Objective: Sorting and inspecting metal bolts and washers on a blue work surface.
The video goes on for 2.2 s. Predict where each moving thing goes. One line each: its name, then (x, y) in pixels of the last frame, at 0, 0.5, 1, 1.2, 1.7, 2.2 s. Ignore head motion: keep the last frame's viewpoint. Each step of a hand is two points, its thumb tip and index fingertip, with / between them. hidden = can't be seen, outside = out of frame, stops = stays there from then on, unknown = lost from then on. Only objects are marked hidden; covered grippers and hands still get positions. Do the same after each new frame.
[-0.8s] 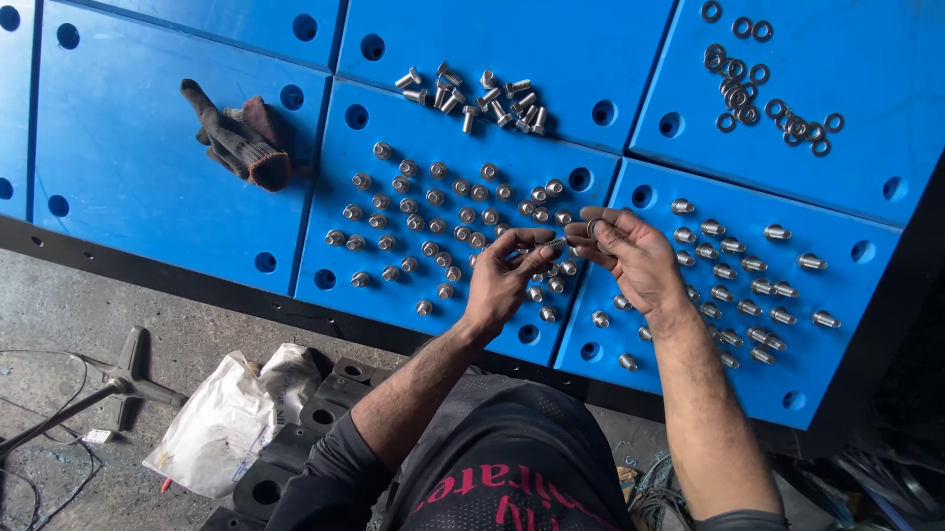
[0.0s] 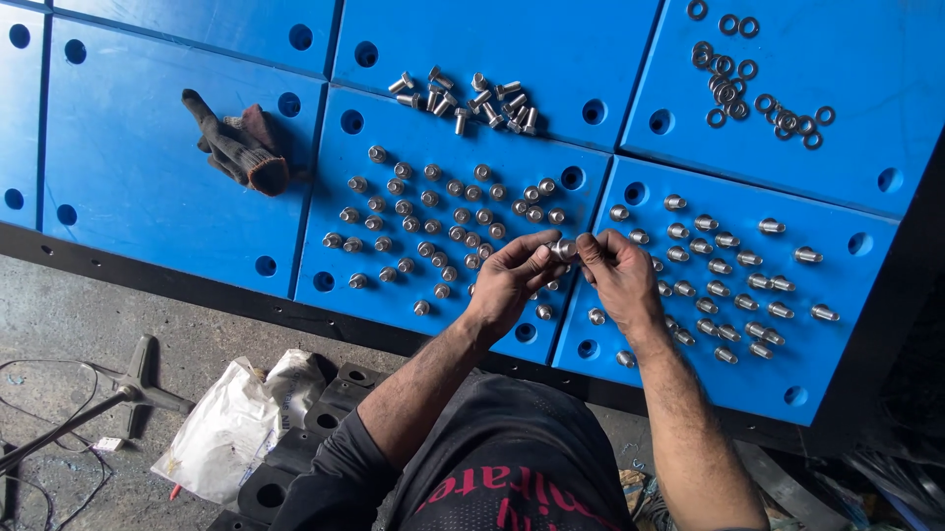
steel hex bolt: (563, 249) (593, 220) (613, 224) (621, 225) stops
metal washer: hidden hidden (645, 227) (635, 232) (594, 248) (605, 241)
steel hex bolt: (517, 118) (517, 118) (517, 118) (517, 118) (543, 148) (567, 177)
left hand: (540, 251)/(553, 237) (525, 243)/(536, 246) (538, 221)/(535, 219) (531, 156)/(517, 140) (544, 161)/(544, 137) (560, 191)/(556, 168)
right hand: (581, 243)/(583, 263) (587, 228)/(596, 216) (642, 215)/(638, 196) (638, 229)/(624, 225) (602, 255)/(597, 252) (617, 246)/(611, 251)

